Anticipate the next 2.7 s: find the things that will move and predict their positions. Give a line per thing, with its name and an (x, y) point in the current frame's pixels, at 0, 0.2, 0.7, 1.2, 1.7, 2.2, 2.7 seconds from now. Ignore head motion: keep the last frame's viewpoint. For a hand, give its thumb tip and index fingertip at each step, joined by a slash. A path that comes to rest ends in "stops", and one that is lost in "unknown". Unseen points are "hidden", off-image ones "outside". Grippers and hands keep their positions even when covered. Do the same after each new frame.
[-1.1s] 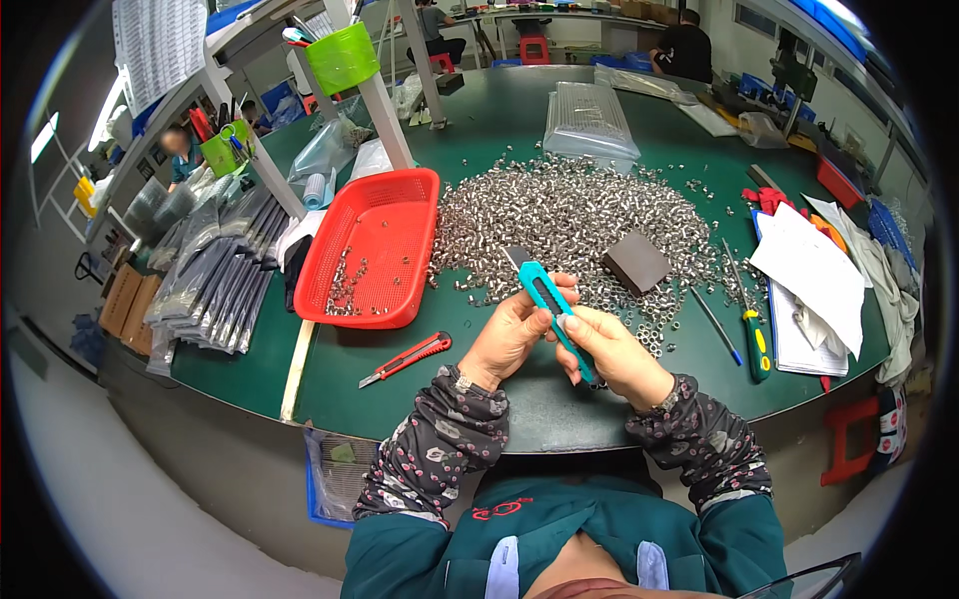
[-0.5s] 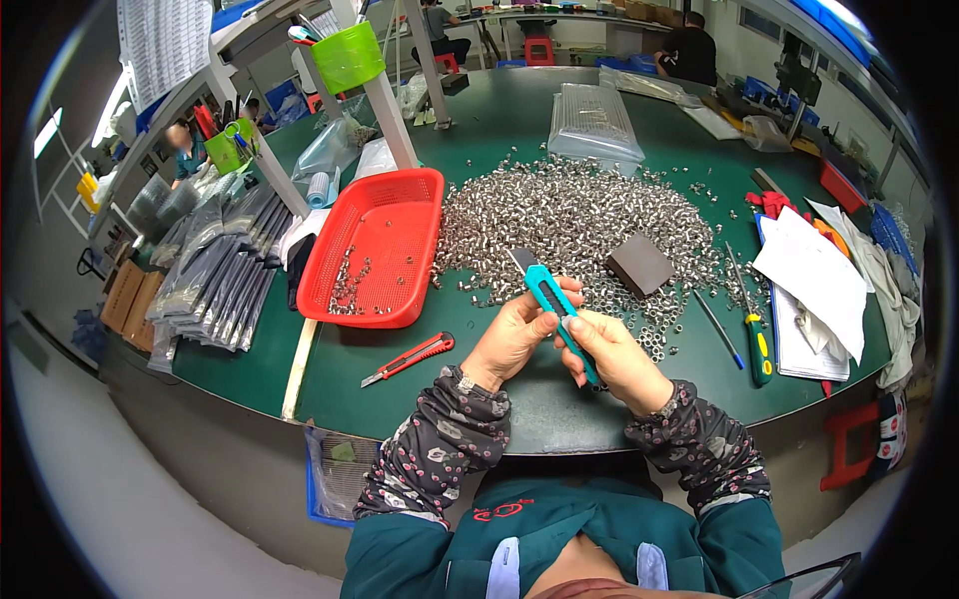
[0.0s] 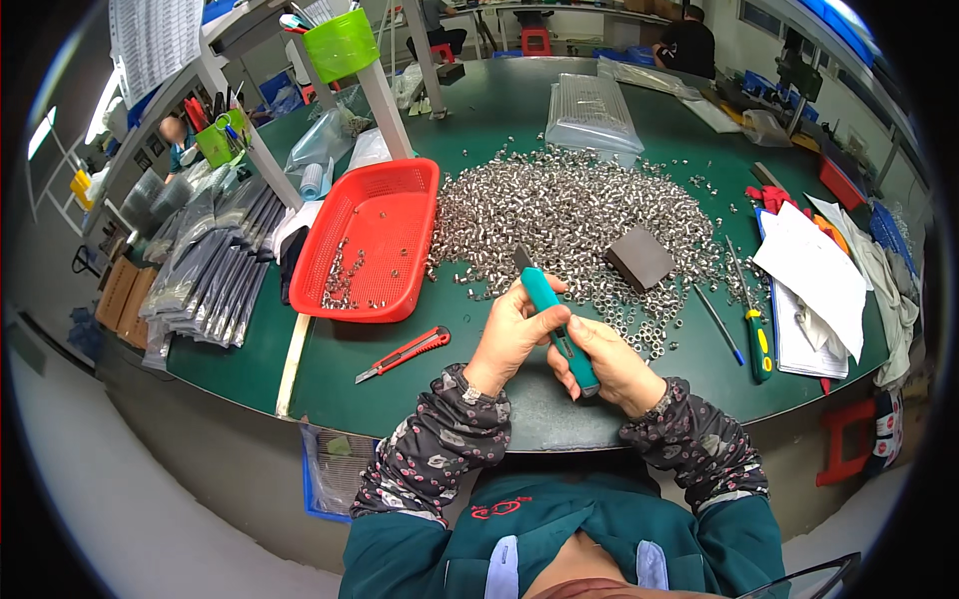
right hand: (572, 313)/(546, 341) (572, 311)/(545, 350) (576, 313)/(541, 352) (568, 326)/(556, 326) (566, 331)/(552, 333) (567, 326)/(561, 343) (569, 319)/(565, 349)

